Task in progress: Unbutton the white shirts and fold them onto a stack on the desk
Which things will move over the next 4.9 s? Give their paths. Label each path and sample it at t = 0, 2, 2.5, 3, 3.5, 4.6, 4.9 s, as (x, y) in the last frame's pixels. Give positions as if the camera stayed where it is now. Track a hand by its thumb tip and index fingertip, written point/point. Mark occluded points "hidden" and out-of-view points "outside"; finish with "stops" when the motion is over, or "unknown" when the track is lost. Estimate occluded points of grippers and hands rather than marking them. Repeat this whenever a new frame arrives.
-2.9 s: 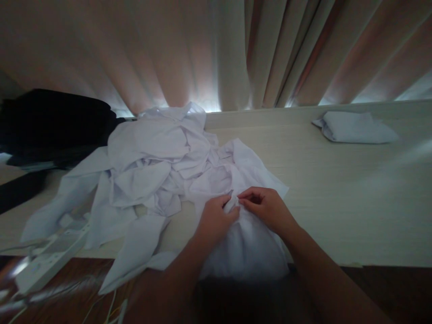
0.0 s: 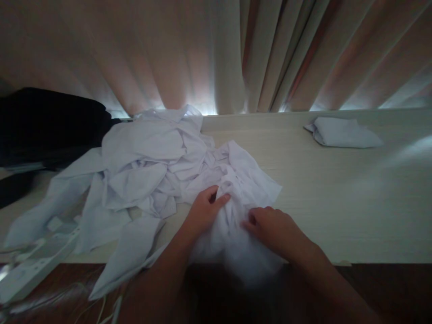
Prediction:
white button-up shirt: (236, 209) (222, 204) (235, 211) (236, 209) (235, 209) (232, 210) (231, 211)
right hand: (244, 223)/(255, 230) (228, 199)/(228, 204) (246, 191)/(246, 194) (241, 201)/(241, 202) (241, 201)/(242, 201) (235, 202)/(234, 202) (234, 202)/(234, 202)

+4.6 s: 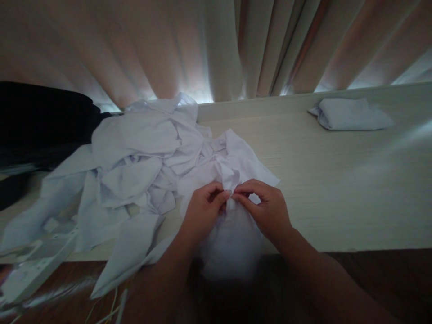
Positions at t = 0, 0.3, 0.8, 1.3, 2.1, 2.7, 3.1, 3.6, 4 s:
left hand: (231, 192)/(226, 205) (230, 193)/(226, 198) (230, 189)/(231, 196) (230, 193)/(230, 191) (231, 197)/(233, 195) (232, 194)/(230, 197) (233, 196)/(229, 196) (229, 190)/(222, 194) (227, 190)/(222, 192)
right hand: (234, 195)/(233, 195) (233, 194)/(233, 195) (232, 193)/(232, 192) (236, 195)/(228, 193) (234, 194)/(232, 191) (234, 195)/(233, 191) (232, 195)/(233, 189) (231, 199)/(231, 202) (233, 202)/(239, 208)

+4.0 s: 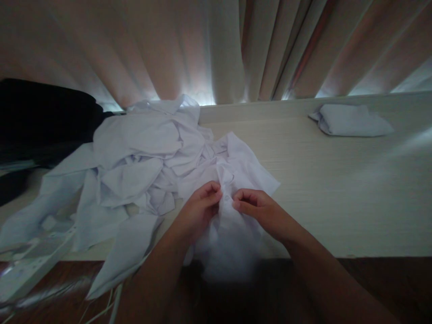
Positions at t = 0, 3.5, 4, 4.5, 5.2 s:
white button-up shirt: (228, 204) (231, 205) (234, 210) (233, 226) (242, 212)
left hand: (227, 193)/(223, 195) (223, 231)/(216, 215) (220, 220)/(217, 225) (215, 210)/(218, 201) (204, 199)/(201, 191)

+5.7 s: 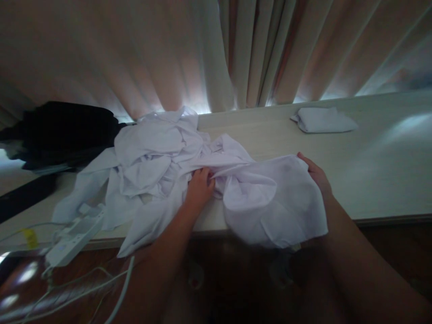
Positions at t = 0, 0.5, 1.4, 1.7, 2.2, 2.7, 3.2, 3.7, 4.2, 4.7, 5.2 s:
white button-up shirt: (246, 189) (247, 182) (239, 181) (237, 178) (235, 179) (237, 179) (237, 180) (236, 182) stops
left hand: (213, 180)/(214, 174) (206, 160)/(207, 163) (239, 182)/(239, 188) (242, 185)/(242, 197) (244, 187)/(240, 203) (244, 188)/(241, 203) (247, 190)/(246, 204) (248, 195)/(248, 210) (247, 193)/(251, 209) (249, 200)/(251, 213) (258, 203)/(261, 211)

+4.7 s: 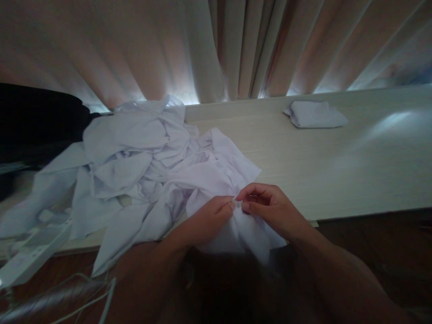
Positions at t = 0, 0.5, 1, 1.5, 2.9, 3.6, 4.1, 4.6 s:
left hand: (236, 204)/(238, 219) (246, 207)/(249, 215) (240, 212)/(245, 223) (244, 216)/(249, 227) (235, 206)/(241, 223) (227, 223)/(227, 233) (230, 218)/(227, 235) (228, 201)/(229, 216)
right hand: (240, 207)/(239, 201) (240, 207)/(239, 203) (242, 208)/(240, 206) (241, 208)/(241, 207) (235, 207)/(235, 206) (238, 220)/(238, 214) (238, 219)/(239, 213) (233, 210)/(238, 211)

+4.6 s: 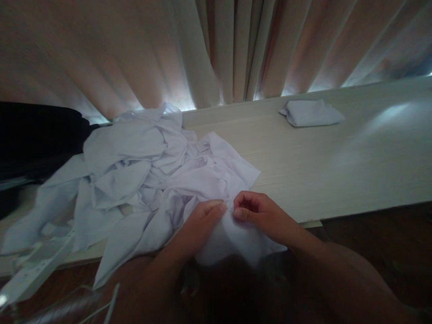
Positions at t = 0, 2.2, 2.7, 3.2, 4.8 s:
white button-up shirt: (218, 192) hidden (220, 198) (211, 199) (207, 202)
right hand: (231, 215)/(237, 215) (257, 197)/(258, 186) (253, 162)/(254, 170) (207, 247)/(207, 245) (214, 179)/(206, 174)

